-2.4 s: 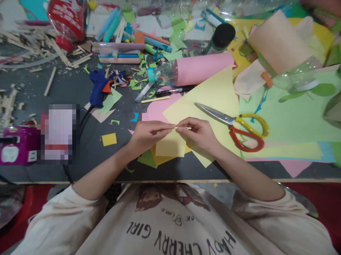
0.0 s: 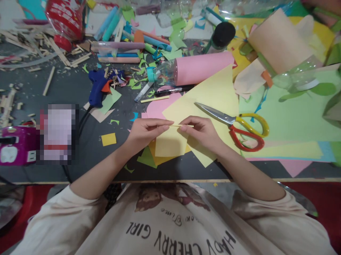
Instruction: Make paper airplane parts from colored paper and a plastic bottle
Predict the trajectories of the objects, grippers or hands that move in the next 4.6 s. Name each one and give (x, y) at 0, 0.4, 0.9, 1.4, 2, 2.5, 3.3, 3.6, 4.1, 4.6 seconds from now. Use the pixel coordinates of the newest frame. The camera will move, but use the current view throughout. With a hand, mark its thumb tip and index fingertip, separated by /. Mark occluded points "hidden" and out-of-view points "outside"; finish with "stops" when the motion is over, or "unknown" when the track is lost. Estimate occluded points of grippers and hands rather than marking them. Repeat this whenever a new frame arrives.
small pale yellow paper (rolled tube): (172, 138) (173, 138) (173, 138) (173, 138) (174, 138) (174, 137) (174, 133) stops

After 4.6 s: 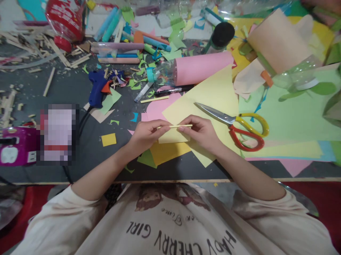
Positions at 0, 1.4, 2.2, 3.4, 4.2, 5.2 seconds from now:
small pale yellow paper (rolled tube): (174, 131) (184, 139) (184, 132) (175, 128) (176, 130) (173, 129)
left hand: (170, 126)/(172, 130) (178, 160)/(181, 114) (177, 148)/(183, 119) (176, 143)/(172, 106) (179, 135)/(172, 138) (179, 133)/(167, 132)
right hand: (175, 127)/(179, 130) (174, 136)/(173, 129) (168, 136)/(173, 131) (170, 140)/(172, 142) (173, 131)/(182, 138) (172, 132)/(177, 133)

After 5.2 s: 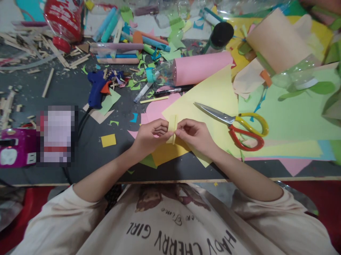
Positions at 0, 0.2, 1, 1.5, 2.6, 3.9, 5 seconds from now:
small pale yellow paper (rolled tube): (173, 129) (174, 129) (174, 128) (182, 122) (188, 115) (190, 111) (184, 118)
blue hot glue gun: (97, 86) (97, 86) (97, 86) (97, 86) (132, 87) (151, 104) (145, 98)
left hand: (179, 134)/(167, 133) (181, 137)/(171, 133) (183, 141)/(170, 128) (143, 103)/(142, 102) (140, 107)/(119, 90) (146, 117)/(141, 116) (139, 112)/(135, 108)
right hand: (172, 132)/(176, 133) (172, 131)/(178, 134) (170, 134)/(176, 133) (182, 122)/(185, 125) (186, 114)/(191, 117) (190, 110)/(193, 115) (182, 119)/(187, 121)

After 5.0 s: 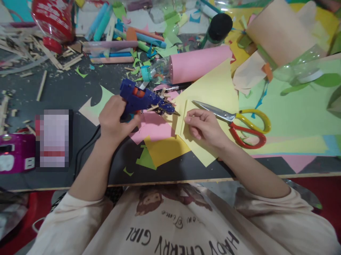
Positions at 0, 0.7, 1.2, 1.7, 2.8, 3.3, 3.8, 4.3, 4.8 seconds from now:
small pale yellow paper (rolled tube): (182, 118) (178, 122) (178, 124) (178, 123) (177, 120) (177, 121) stops
blue hot glue gun: (141, 98) (135, 94) (116, 80) (89, 83) (88, 89) stops
left hand: (136, 113)/(132, 108) (133, 108)/(126, 109) (125, 104)/(112, 92) (102, 100)/(82, 83) (155, 111)/(169, 106) (154, 112)/(169, 107) (156, 112)/(170, 108) (179, 137)/(175, 127) (172, 128)/(167, 127)
right hand: (180, 118)/(186, 121) (177, 123)/(182, 126) (176, 125)/(181, 127) (177, 124)/(182, 126) (175, 119)/(182, 123) (174, 121)/(182, 123) (175, 122)/(181, 124) (176, 122)/(182, 124) (174, 126)/(181, 125)

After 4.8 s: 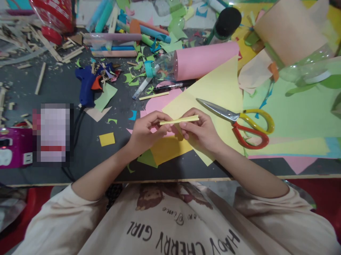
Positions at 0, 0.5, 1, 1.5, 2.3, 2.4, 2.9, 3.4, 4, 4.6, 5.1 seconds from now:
left hand: (175, 125)/(170, 124) (172, 125)/(169, 124) (171, 124)/(169, 124) (173, 124)/(171, 120) (178, 129)/(179, 124) (179, 129)/(180, 125) (178, 128)/(180, 126) (175, 127)/(177, 125) (173, 126)/(173, 129) stops
right hand: (178, 124)/(184, 123) (177, 126)/(180, 123) (178, 125)/(181, 127) (178, 125)/(180, 126) (176, 128)/(178, 128) (176, 128)/(178, 128) (176, 128)/(177, 129) (177, 130)/(169, 120) (177, 130)/(170, 122) stops

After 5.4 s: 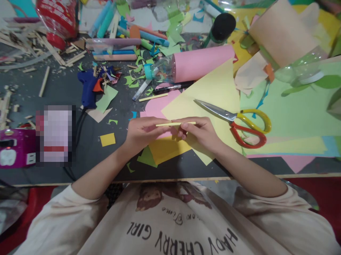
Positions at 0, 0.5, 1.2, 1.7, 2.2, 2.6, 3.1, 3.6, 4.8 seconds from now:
small pale yellow paper (rolled tube): (175, 124) (175, 125) (174, 124) (189, 104) (177, 115) stops
blue hot glue gun: (91, 85) (91, 85) (91, 85) (91, 85) (91, 85) (91, 85) (91, 85) (91, 85) (82, 65)
pink paper piece with rounded end: (154, 110) (154, 110) (154, 110) (154, 110) (160, 119) (144, 121) (168, 141) (187, 119) (216, 97)
left hand: (172, 127)/(174, 129) (173, 128)/(173, 128) (173, 126)/(166, 125) (153, 110)/(151, 107) (159, 121)/(160, 106) (141, 98)/(136, 94) (166, 123)/(171, 126) (145, 101)/(146, 95) (96, 87)/(85, 80)
right hand: (179, 126)/(173, 127) (178, 125)/(179, 137) (177, 125)/(178, 135) (189, 109)/(184, 103) (190, 119)/(178, 114) (182, 120)/(176, 118) (165, 157)/(182, 153) (184, 120)/(184, 124) (204, 98)/(203, 106)

